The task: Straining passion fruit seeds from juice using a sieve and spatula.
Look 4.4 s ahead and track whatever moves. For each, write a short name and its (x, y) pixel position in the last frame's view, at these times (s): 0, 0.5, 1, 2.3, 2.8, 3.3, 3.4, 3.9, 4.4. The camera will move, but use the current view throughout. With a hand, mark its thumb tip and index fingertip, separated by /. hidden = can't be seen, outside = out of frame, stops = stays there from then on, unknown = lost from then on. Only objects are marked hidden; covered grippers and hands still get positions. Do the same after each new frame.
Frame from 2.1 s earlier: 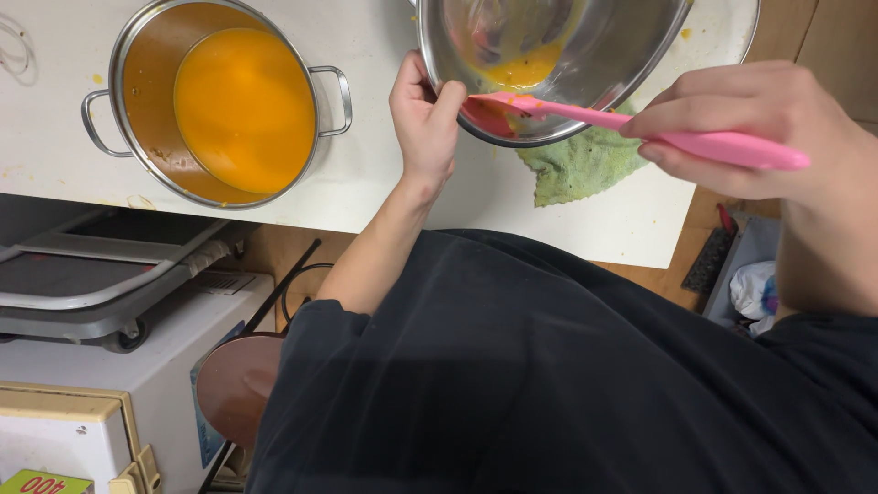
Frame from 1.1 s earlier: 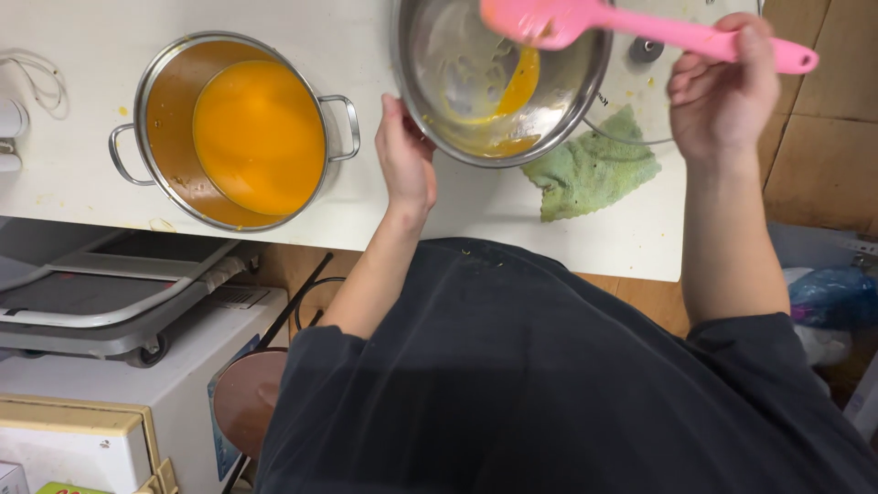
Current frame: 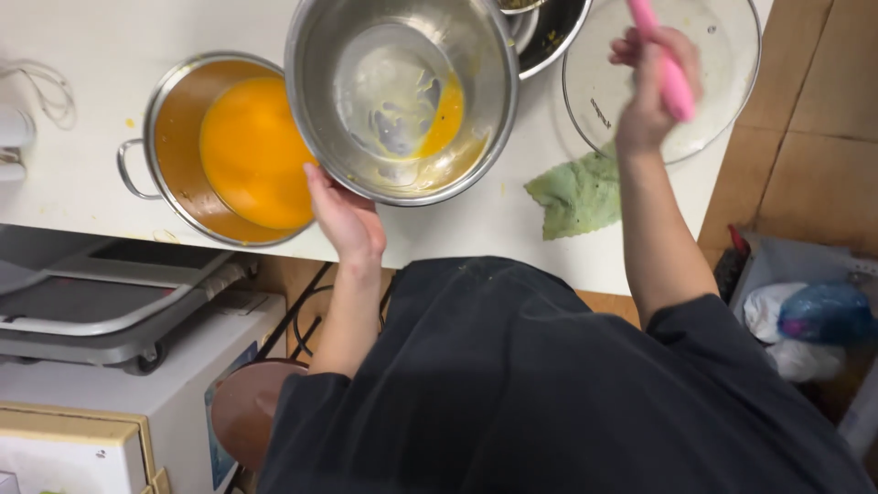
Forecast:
stainless steel mixing bowl: (402, 85) (458, 20) (476, 24) (494, 30) (494, 29) (497, 31) (497, 31) (500, 34) (504, 35)
pink silicone spatula: (648, 27) (611, 41) (570, 55) (579, 87) (537, 104) (536, 114) (538, 116) (574, 88) (568, 97)
left hand: (308, 170)/(332, 138) (338, 44)/(376, 44) (351, 37)/(391, 38) (375, 48)/(410, 46) (377, 48)/(415, 43) (376, 50)/(413, 40) (376, 51)/(413, 41) (380, 51)/(416, 46) (382, 51)/(420, 53)
right hand: (656, 47)/(652, 33) (646, 58)/(639, 56) (612, 65)/(603, 72) (615, 104)/(605, 108) (577, 133)/(569, 129) (581, 152)/(574, 143) (587, 150)/(578, 141) (612, 110)/(606, 108) (601, 117)/(595, 118)

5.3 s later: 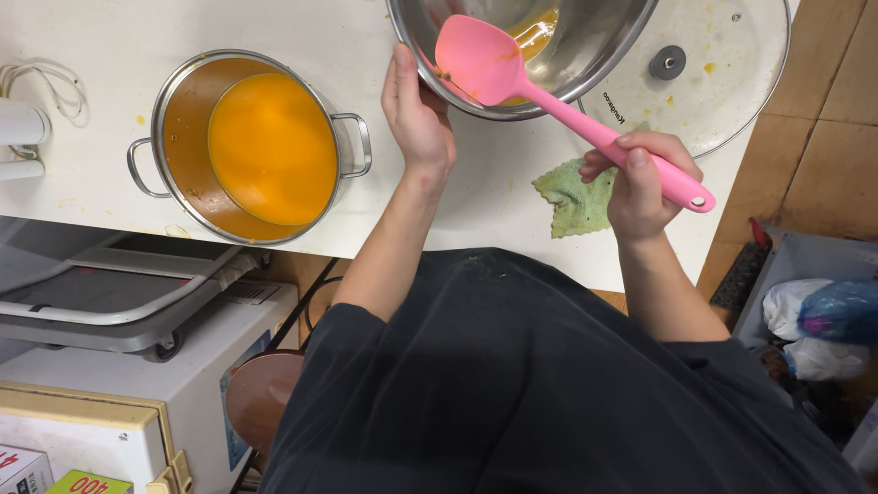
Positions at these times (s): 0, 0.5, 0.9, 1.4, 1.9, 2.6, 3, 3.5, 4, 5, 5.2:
stainless steel mixing bowl: (520, 27) (515, 11) (504, 7) (486, 6) outside (458, 14) (474, 22) (487, 23) (482, 16) (460, 10) (467, 14)
pink silicone spatula: (572, 117) (597, 124) (597, 116) (647, 72) (593, 50) (618, 62) (590, 70) (588, 105) (570, 96) (559, 112) (549, 106)
left hand: (396, 53)/(432, 44) (447, 70)/(469, 81) (471, 74)/(487, 78) (427, 78)/(445, 86) (265, 105)/(287, 54) (343, 88)/(392, 45) (351, 84)/(410, 56) (353, 83)/(415, 73) (377, 79)/(431, 76) (411, 76)/(442, 73) (415, 77)/(446, 74)
right hand: (637, 156)/(622, 143) (671, 164)/(658, 155) (677, 150)/(658, 143) (745, 135)/(724, 123) (601, 91)/(600, 79) (645, 75)/(638, 76) (624, 84)/(615, 88) (635, 125)/(622, 123) (651, 118)/(631, 113) (634, 158)/(622, 148) (628, 151)/(618, 141)

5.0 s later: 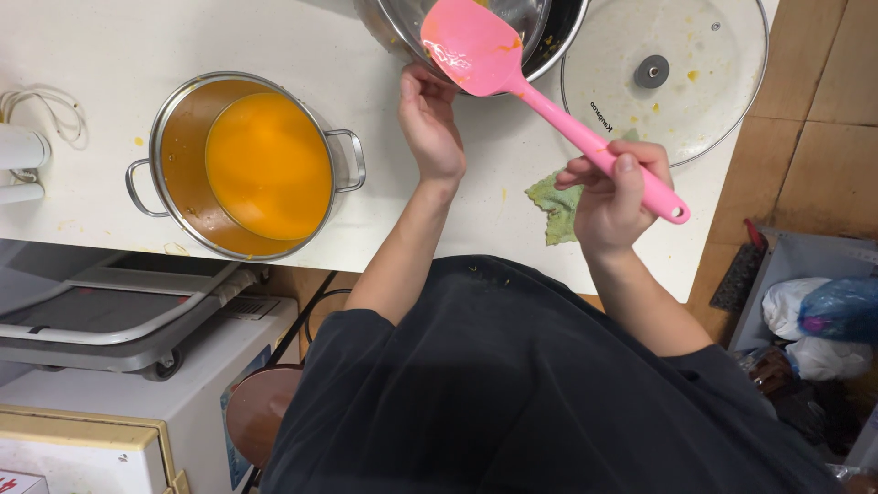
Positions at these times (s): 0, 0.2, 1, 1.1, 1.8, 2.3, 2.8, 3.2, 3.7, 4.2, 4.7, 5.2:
stainless steel mixing bowl: (453, 16) (459, 21) (488, 23) (489, 24) (491, 30) (491, 31) (485, 30) (483, 27) (483, 29) (480, 44) stops
pink silicone spatula: (553, 114) (543, 107) (585, 91) (595, 87) (560, 116) (578, 120) (594, 93) (570, 122) (662, 87) (624, 69) (588, 83) (568, 91)
left hand: (406, 82)/(437, 79) (411, 83)/(441, 79) (409, 100)/(437, 98) (409, 101)/(437, 98) (454, 92)/(473, 91) (457, 90)/(475, 93) (473, 94)/(481, 103) (476, 89)/(483, 96) (431, 86)/(450, 80) (423, 105)/(424, 110) stops
right hand: (629, 157)/(617, 148) (623, 150)/(613, 141) (675, 121)/(654, 123) (690, 116)/(662, 123) (626, 173)/(624, 163) (640, 157)/(636, 153) (653, 144)/(654, 139) (619, 182)/(628, 176) (721, 143)/(721, 127) (639, 100)/(641, 78) (646, 110)/(639, 95) (631, 122)/(623, 104)

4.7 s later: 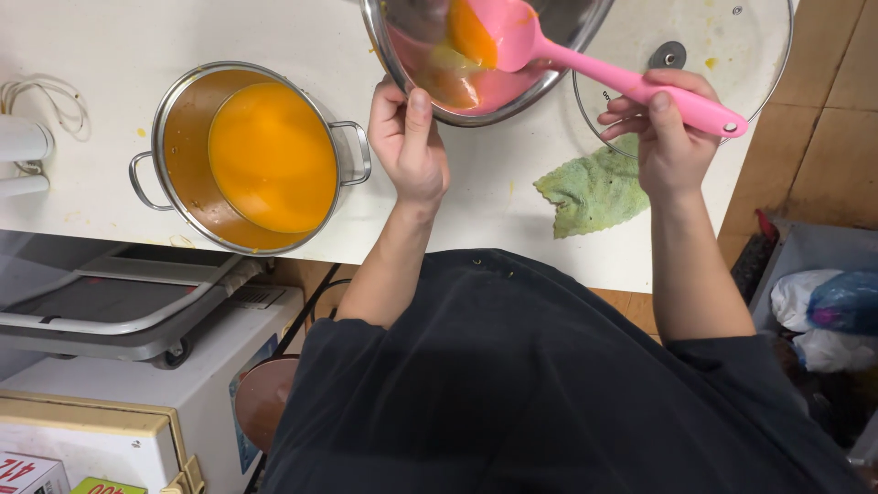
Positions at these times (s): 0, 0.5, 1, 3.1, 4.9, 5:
stainless steel mixing bowl: (487, 30) (489, 31) (492, 33) hidden hidden outside
pink silicone spatula: (598, 70) (577, 79) (577, 78) (602, 45) outside (758, 34)
right hand: (659, 98)/(651, 83) (643, 111)/(635, 93) (635, 107)/(631, 91) (629, 100)/(630, 84) (856, 67)/(858, 37) (796, 117)/(808, 90)

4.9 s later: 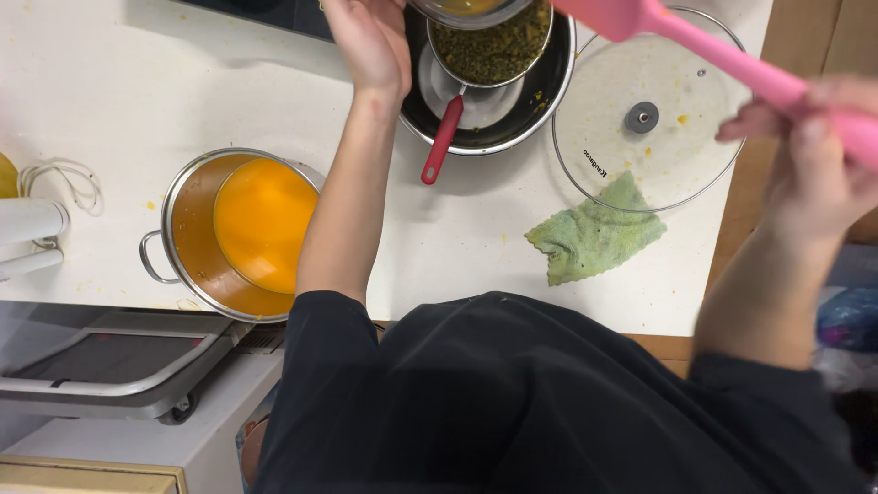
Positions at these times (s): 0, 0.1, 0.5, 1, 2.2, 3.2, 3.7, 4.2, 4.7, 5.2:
stainless steel mixing bowl: hidden (456, 10) (418, 38) (490, 137) (455, 176) (470, 159) (473, 155) (431, 123) (462, 91) (474, 96)
pink silicone spatula: (727, 59) (725, 92) (599, 107) (762, 176) (699, 239) (572, 160) (544, 162) (648, 98) (626, 82) (589, 82)
right hand: (812, 117)/(809, 92) (770, 158)/(776, 135) (610, 156)/(613, 151) outside/(842, 225) (771, 297)/(762, 279) (628, 171)/(617, 158) (623, 172)/(602, 168) (747, 121)/(714, 118) (722, 92)/(692, 91) (633, 102)/(631, 94)

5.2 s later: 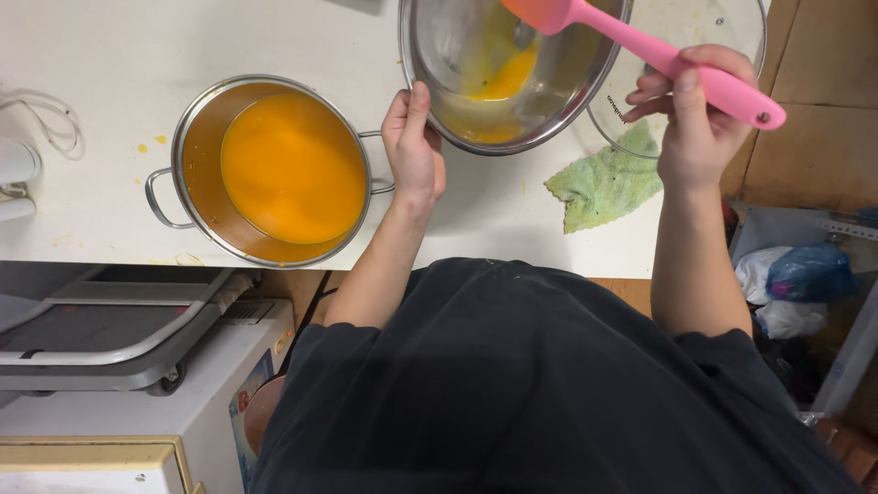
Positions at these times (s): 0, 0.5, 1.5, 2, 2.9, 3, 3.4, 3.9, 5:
stainless steel mixing bowl: (513, 52) (518, 63) (519, 69) (512, 67) (513, 58) (495, 53) (429, 38) (430, 42) (472, 74)
pink silicone spatula: (642, 45) (603, 111) (598, 121) (584, 146) (612, 98) (691, 71) (645, 55) (706, 79) (547, 113)
left hand: (415, 90)/(426, 106) (420, 91)/(432, 109) (421, 89)/(434, 103) (415, 84)/(429, 103) (385, 94)/(431, 107) (371, 98)/(418, 106) (318, 106)/(369, 105) (321, 103)/(366, 104) (340, 105)/(394, 114)
right hand: (688, 72)/(685, 63) (629, 134)/(628, 126) (624, 149)/(624, 134) (620, 176)/(616, 160) (704, 127)/(681, 121) (773, 121)/(748, 111) (633, 69)/(630, 57) (718, 103)/(724, 83) (595, 149)/(597, 134)

